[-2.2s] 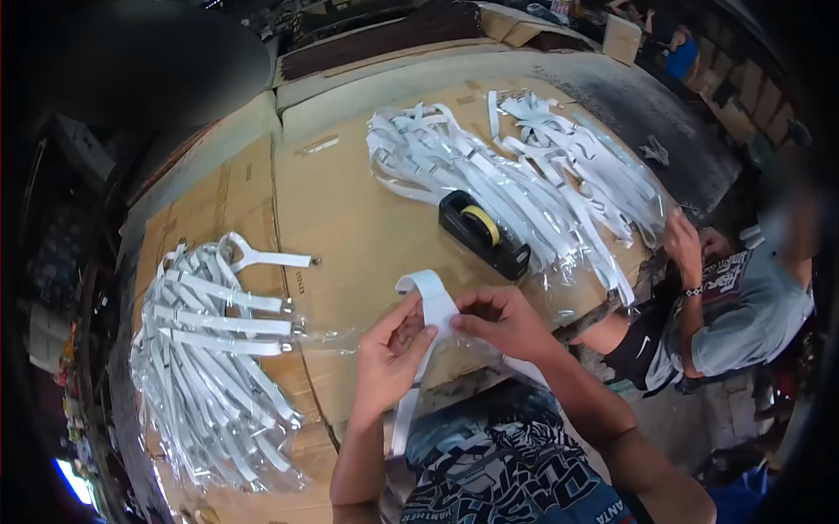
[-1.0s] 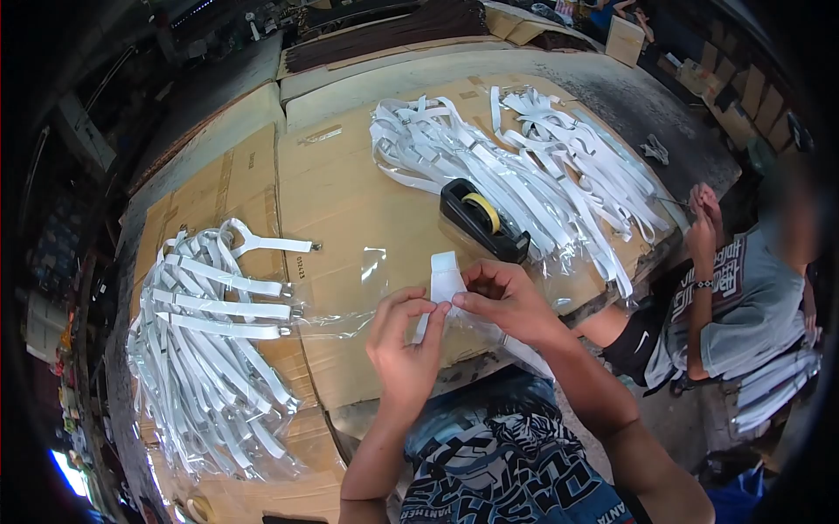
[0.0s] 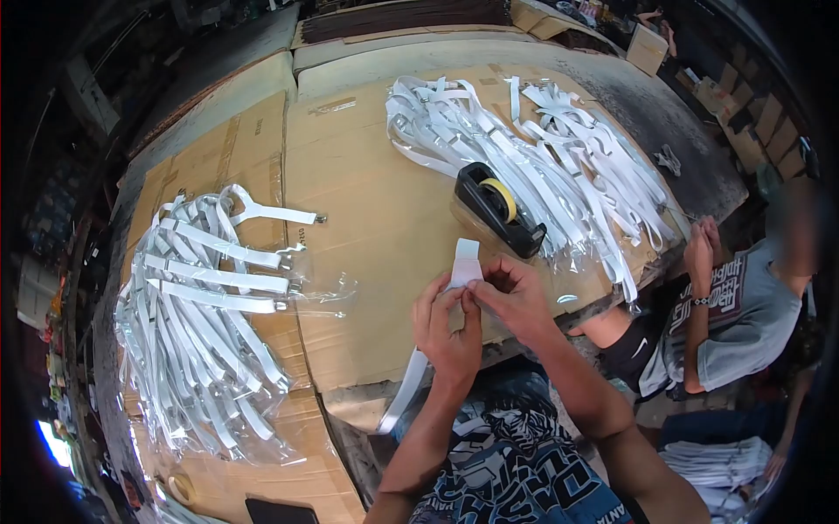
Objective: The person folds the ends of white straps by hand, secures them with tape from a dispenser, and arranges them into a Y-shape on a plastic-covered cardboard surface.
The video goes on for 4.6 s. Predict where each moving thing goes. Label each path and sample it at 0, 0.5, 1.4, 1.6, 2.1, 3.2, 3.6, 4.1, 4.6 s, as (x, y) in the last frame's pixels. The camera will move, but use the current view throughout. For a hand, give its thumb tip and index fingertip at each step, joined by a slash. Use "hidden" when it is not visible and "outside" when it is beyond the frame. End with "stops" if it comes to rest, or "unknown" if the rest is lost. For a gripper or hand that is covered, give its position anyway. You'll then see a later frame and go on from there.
white Y-shaped suspender strap in clear plastic sleeves: (465, 271) (468, 269) (473, 266) (473, 264) (480, 262) (470, 270) (473, 294) (461, 296) (455, 294)
left hand: (465, 294)/(458, 289) (466, 292)/(457, 289) (467, 288)/(465, 281) (469, 287)/(462, 280) (469, 281)/(458, 272) (456, 312)/(471, 294) (453, 312)/(462, 297) (452, 307)/(442, 295) (447, 306)/(436, 295)
right hand: (471, 284)/(473, 279) (468, 279)/(466, 275) (475, 277)/(468, 265) (474, 276)/(467, 266) (482, 272)/(475, 261) (487, 286)/(483, 281) (484, 297)/(478, 291) (478, 305)/(475, 298) (482, 314)/(469, 307)

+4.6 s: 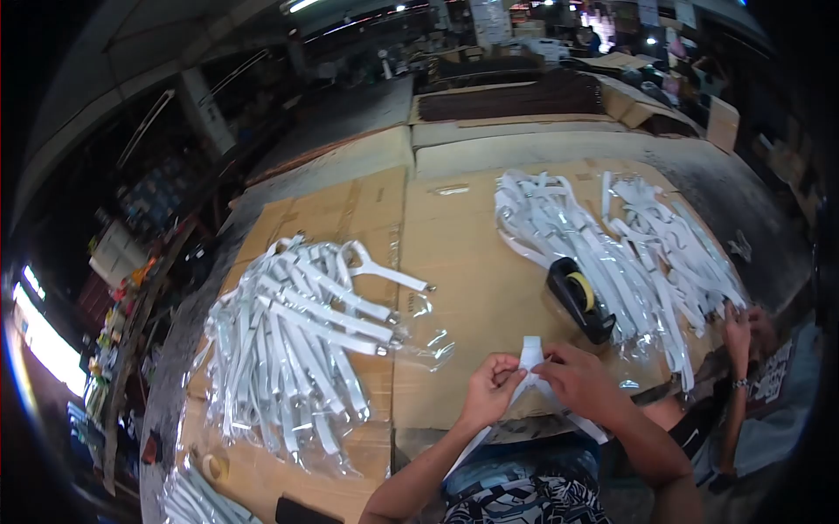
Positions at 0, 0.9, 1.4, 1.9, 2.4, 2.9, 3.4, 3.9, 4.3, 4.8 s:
white Y-shaped suspender strap in clear plastic sleeves: (531, 362) (540, 365) (543, 368) (545, 393) (543, 370) (543, 368) (543, 363) (537, 363) (532, 365) (528, 355)
left hand: (523, 372)/(517, 362) (532, 382)/(532, 372) (533, 389)/(537, 376) (536, 392)/(538, 383) (540, 387)/(540, 378) (535, 383)/(531, 364) (537, 380)/(532, 368) (540, 387)/(534, 372) (528, 391)/(522, 380) (527, 384)/(524, 377)
right hand: (548, 379)/(540, 372) (552, 392)/(547, 382) (552, 404)/(544, 398) (553, 403)/(532, 387) (557, 383)/(553, 374) (551, 381)/(546, 374) (545, 377)/(541, 373) (543, 368)/(543, 373) (532, 368)/(529, 365) (528, 365)/(526, 359)

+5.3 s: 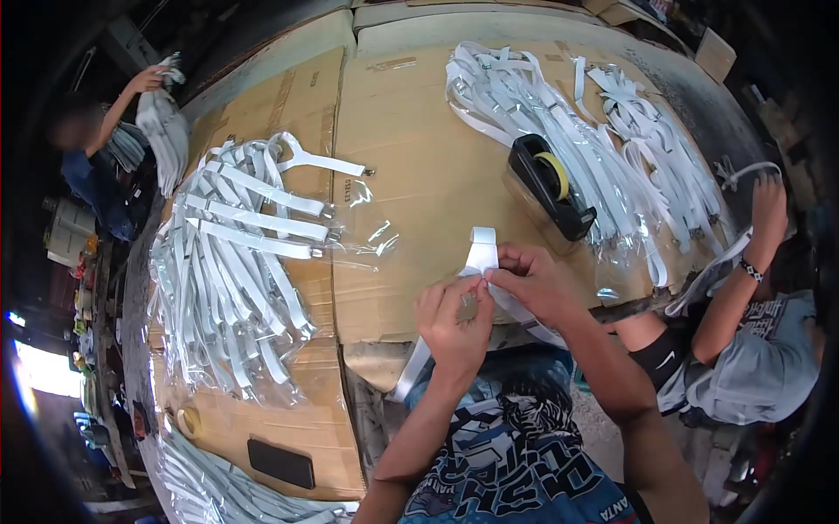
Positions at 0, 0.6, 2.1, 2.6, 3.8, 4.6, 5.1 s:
white Y-shaped suspender strap in clear plastic sleeves: (481, 259) (472, 260) (468, 266) (468, 264) (467, 274) stops
piece of clear tape: hidden hidden hidden hidden (573, 195) (593, 222) (590, 227)
right hand: (486, 275)/(478, 265) (475, 274)/(469, 270) (468, 275)/(465, 273) (468, 272)/(466, 271) (577, 198)/(581, 206) (595, 225)/(599, 233) (592, 229)/(596, 240)

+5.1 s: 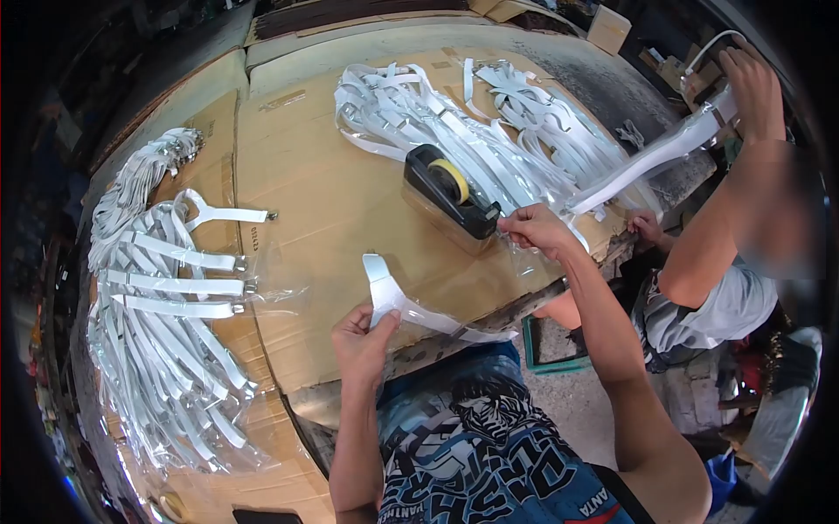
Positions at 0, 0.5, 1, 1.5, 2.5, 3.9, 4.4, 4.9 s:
white Y-shaped suspender strap in clear plastic sleeves: (387, 296) (400, 294) (399, 309) (398, 306) (404, 295) (381, 292) (387, 292) (388, 290)
piece of clear tape: (497, 221) (482, 261) hidden hidden hidden hidden hidden hidden
left hand: (394, 313)/(390, 304) (406, 315)/(401, 305) (413, 319)/(381, 322) (416, 320)/(384, 329) (416, 315)/(391, 312) (390, 309)/(364, 299) stops
right hand: (499, 223)/(506, 232) (488, 268)/(489, 270) (409, 325)/(407, 297) (401, 320)/(407, 292) (413, 313)/(417, 271) (414, 297)/(423, 290) (415, 288)/(421, 285) (411, 287)/(407, 287)

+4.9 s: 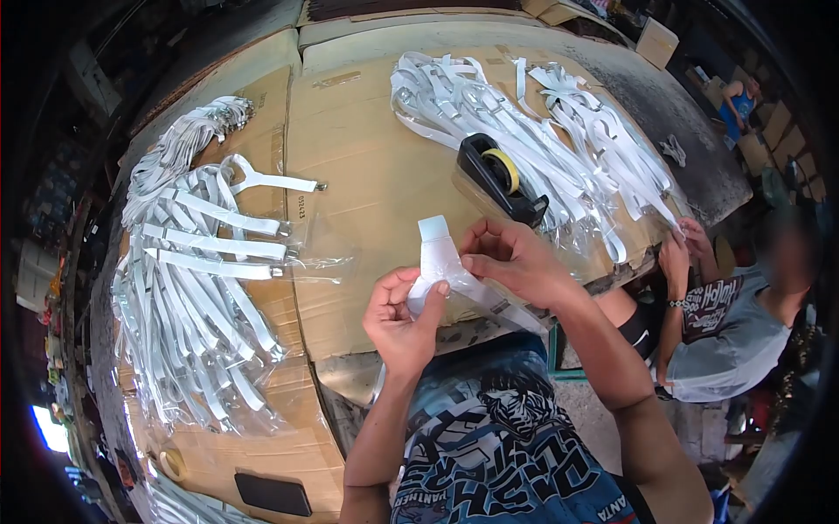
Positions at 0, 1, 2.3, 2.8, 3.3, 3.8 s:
white Y-shaped suspender strap in clear plastic sleeves: (440, 261) (446, 253) (449, 251) (436, 255) (425, 273) (280, 421)
left hand: (442, 286)/(417, 269) (442, 269)/(435, 263) (449, 267)/(445, 264) (443, 274)/(436, 246) (435, 301)/(415, 246) (313, 505)/(160, 352)
right hand: (464, 260)/(460, 261) (453, 271)/(451, 270) (465, 260)/(461, 265) (457, 273)/(449, 270) (442, 299)/(440, 290) (396, 484)/(341, 392)

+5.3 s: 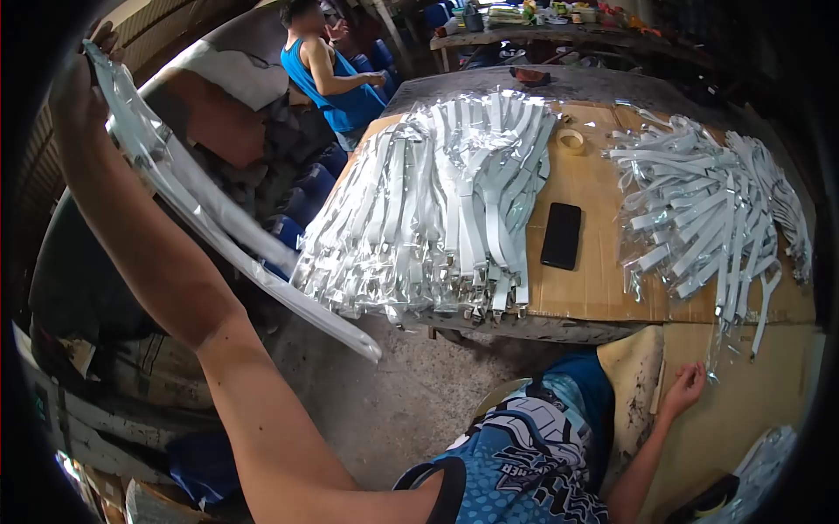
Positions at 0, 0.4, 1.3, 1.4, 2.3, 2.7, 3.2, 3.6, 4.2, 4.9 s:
white Y-shaped suspender strap in clear plastic sleeves: (177, 183) (275, 163) (811, 232) (808, 256) (756, 429) (767, 415) (772, 400) (770, 401) (769, 397) (770, 389)
right hand: (691, 367)/(696, 360) (692, 359)/(701, 352) (701, 435)/(745, 417) (666, 470)/(696, 449) (637, 504)/(647, 506) (659, 493)/(667, 498) (707, 408)/(719, 405) (717, 388)/(728, 386) (746, 385)/(754, 389) (756, 388)/(763, 393)

